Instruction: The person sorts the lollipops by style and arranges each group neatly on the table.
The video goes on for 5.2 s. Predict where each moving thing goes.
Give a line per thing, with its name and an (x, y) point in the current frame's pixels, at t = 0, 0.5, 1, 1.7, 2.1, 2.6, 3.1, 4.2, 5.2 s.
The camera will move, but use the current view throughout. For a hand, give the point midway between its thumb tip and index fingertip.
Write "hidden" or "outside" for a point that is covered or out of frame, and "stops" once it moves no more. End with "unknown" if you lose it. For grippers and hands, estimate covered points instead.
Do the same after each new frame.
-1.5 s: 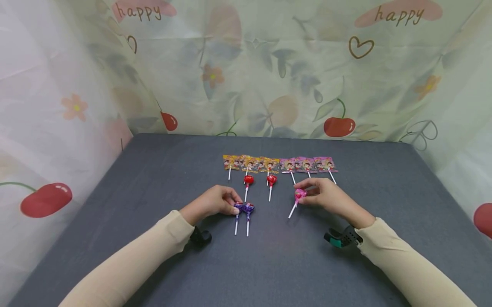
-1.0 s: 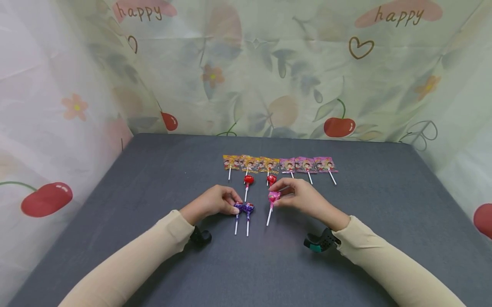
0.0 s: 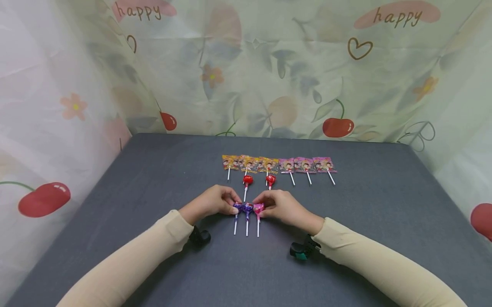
red round lollipop: (271, 183) (271, 183) (271, 183) (271, 183) (271, 183) (270, 183) (270, 183) (274, 197) (270, 211)
right hand: (255, 207) (255, 207) (255, 207) (258, 196) (268, 174) (268, 176) (268, 177) (271, 192) (267, 206)

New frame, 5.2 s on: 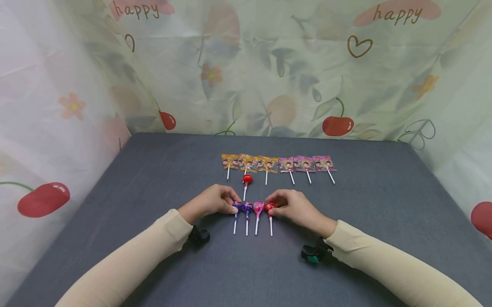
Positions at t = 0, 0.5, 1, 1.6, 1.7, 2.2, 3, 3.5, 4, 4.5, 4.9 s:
red round lollipop: (247, 182) (247, 182) (247, 182) (247, 182) (247, 182) (247, 182) (246, 182) (246, 180) (255, 167) (274, 181) (280, 198)
right hand: (266, 205) (266, 205) (266, 205) (265, 199) (263, 194) (250, 168) (246, 177) (246, 174) (254, 162) (271, 175) (277, 191)

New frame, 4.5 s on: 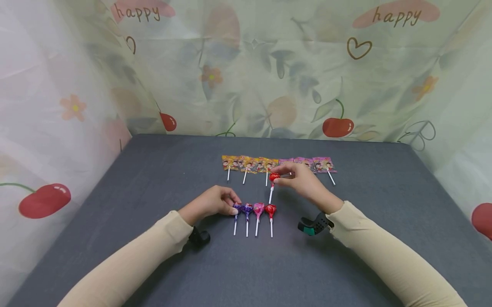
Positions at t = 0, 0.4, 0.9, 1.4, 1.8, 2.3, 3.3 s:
red round lollipop: (274, 182) (280, 199) (281, 211) (281, 212) (281, 212) (281, 213) hidden
right hand: (271, 176) (277, 192) (279, 203) stops

